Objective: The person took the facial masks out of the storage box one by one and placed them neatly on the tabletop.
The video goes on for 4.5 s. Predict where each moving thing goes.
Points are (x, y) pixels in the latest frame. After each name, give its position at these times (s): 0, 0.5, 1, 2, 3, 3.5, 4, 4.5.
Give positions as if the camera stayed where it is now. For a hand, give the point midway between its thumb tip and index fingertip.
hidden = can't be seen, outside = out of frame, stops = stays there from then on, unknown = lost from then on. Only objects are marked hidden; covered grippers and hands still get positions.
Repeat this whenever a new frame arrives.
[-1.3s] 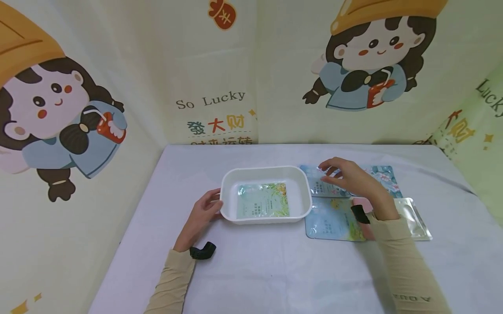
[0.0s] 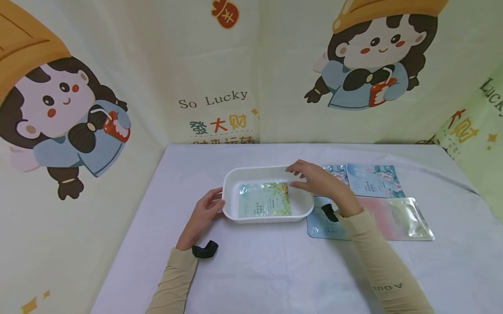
right hand: (289, 180) (281, 185) (275, 190) (275, 195) (274, 189) (275, 186) (277, 183) (286, 178)

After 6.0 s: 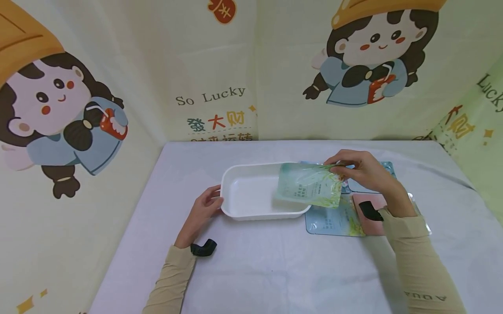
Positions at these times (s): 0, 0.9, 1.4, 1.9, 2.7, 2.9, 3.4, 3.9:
green facial mask packet: (309, 185) (325, 192) (335, 211) (337, 219) (334, 235) (333, 240) (331, 249) (331, 253)
right hand: (331, 170) (346, 178) (351, 192) (349, 200) (346, 216) (345, 220) (341, 229) (341, 233)

